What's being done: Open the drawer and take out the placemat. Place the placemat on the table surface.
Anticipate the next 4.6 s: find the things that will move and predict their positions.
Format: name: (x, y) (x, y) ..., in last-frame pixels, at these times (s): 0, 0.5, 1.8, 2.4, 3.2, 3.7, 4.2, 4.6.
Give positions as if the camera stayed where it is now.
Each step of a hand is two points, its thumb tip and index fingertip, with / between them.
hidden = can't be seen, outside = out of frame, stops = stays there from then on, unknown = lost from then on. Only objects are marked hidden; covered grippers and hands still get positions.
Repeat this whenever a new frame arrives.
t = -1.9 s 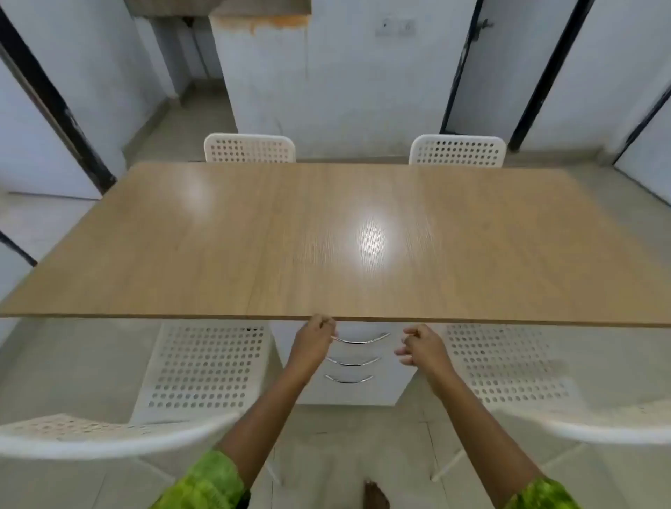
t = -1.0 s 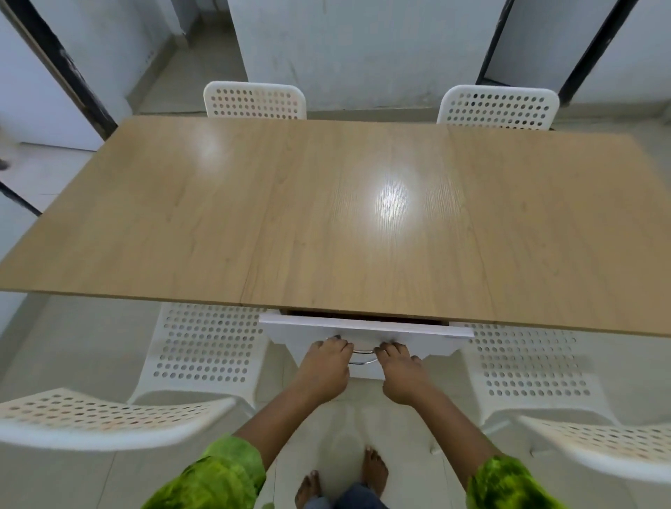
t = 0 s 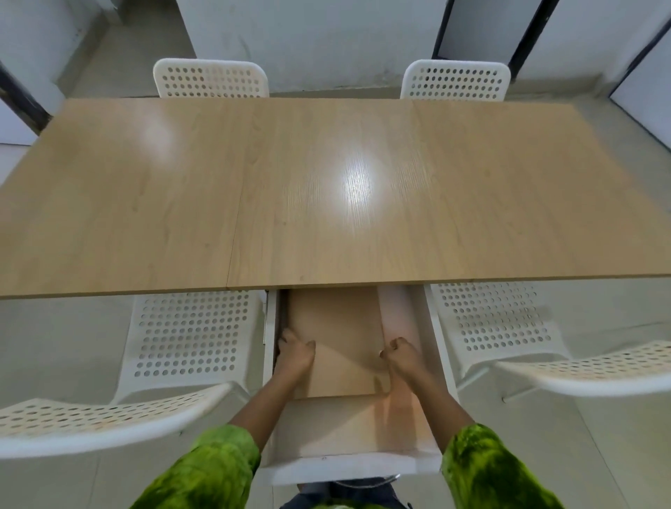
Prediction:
stack of tan placemats: (338, 344) (342, 357) (424, 297) (376, 210) (341, 191) (340, 192) (337, 190) (377, 187)
left hand: (310, 341)/(284, 328) (323, 366)/(320, 364) (439, 253)/(426, 271) (338, 194)/(356, 187) (298, 237)/(292, 224) (291, 246)/(288, 240) (302, 217)/(293, 219) (289, 210)/(286, 186)
right hand: (381, 352)/(390, 348) (380, 363)/(393, 365) (415, 294)/(417, 289) (391, 181)/(366, 184) (380, 145)/(373, 132) (362, 219)/(362, 206) (315, 256)/(321, 232) (350, 195)/(346, 196)

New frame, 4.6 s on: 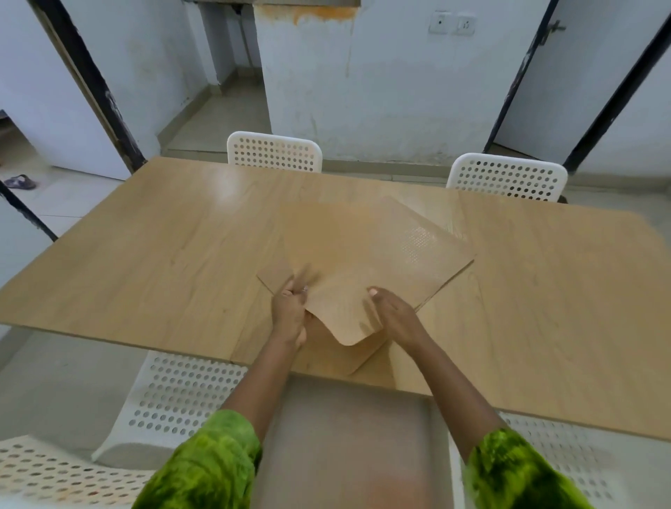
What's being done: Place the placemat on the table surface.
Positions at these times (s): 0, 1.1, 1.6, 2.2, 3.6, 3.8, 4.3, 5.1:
tan placemat: (362, 268) (497, 347) outside (661, 354) (624, 359) (616, 356) stops
left hand: (308, 292)/(310, 268) (346, 329)/(363, 311) (567, 348)/(588, 314) (551, 345)/(537, 309) (577, 315)/(562, 297) (632, 309)/(597, 287) (574, 305)/(545, 279) (586, 357)/(558, 326)
right hand: (371, 290)/(369, 286) outside outside outside outside (637, 309)/(626, 292) outside outside

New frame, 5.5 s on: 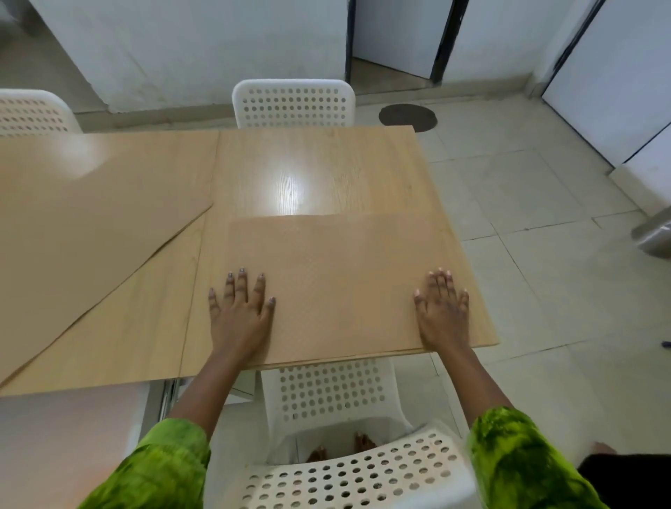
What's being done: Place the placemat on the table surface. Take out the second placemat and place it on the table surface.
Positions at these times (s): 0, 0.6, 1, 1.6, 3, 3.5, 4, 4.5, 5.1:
left hand: (271, 297)/(257, 272) (192, 368)/(207, 356) outside outside outside outside outside outside outside
right hand: (419, 292)/(434, 271) (314, 347)/(296, 352) (134, 458)/(97, 485) outside outside outside outside outside outside

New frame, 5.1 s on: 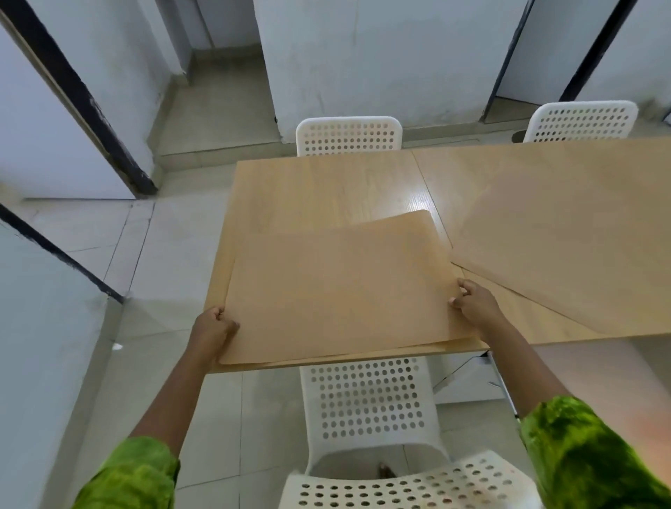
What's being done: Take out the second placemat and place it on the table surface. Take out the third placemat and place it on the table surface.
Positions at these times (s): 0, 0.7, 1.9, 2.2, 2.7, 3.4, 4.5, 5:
left hand: (236, 324)/(231, 310) (238, 323)/(223, 309) (284, 255)/(273, 236) (313, 267)/(302, 243) (326, 308)/(315, 283) (324, 313)/(313, 289) (487, 268)/(469, 255) (483, 247)/(462, 243)
right hand: (455, 297)/(452, 281) (451, 315)/(459, 301) (397, 240)/(409, 224) (368, 266)/(377, 244) (350, 304)/(355, 278) (397, 295)/(404, 271) (548, 283)/(541, 270) (521, 296)/(525, 276)

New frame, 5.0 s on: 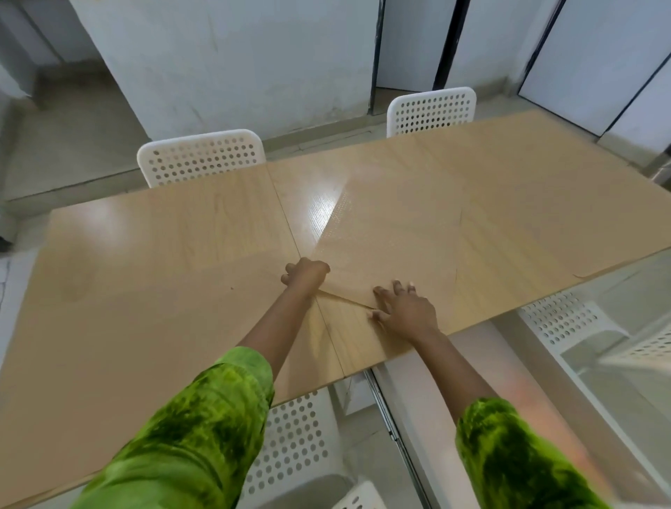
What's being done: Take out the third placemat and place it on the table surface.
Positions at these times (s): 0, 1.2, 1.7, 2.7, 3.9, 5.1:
tan placemat: (390, 241) (390, 238) (390, 238) (354, 215) outside (35, 180)
left hand: (324, 268)/(310, 265) (336, 269)/(340, 287) (331, 270)/(335, 292) (319, 243)/(318, 228) outside outside
right hand: (370, 310)/(377, 285) (373, 303)/(386, 279) (377, 295)/(392, 291) (421, 227)/(414, 218) (51, 326)/(36, 330) (117, 222)/(102, 217)

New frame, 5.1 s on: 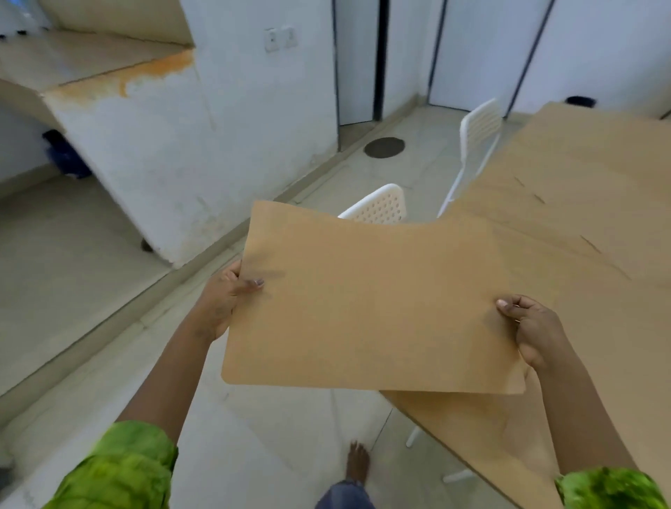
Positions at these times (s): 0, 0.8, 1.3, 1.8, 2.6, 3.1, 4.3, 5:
tan placemat: (372, 304) (389, 235) (414, 250) (434, 273) (445, 274) (447, 276) (452, 268) (452, 268)
left hand: (266, 285)/(273, 264) (359, 177)/(372, 170) (432, 188)/(438, 187) (473, 230)/(498, 226) (484, 239)/(508, 239) (484, 237)/(503, 241) (507, 280)/(544, 301) (443, 261)/(474, 280)
right hand: (495, 304)/(501, 302) (471, 319)/(469, 313) (413, 370)/(409, 360) (396, 360)/(402, 358) (395, 358)/(402, 383) (397, 363)/(403, 388) (501, 315)/(529, 342) (434, 264)/(454, 291)

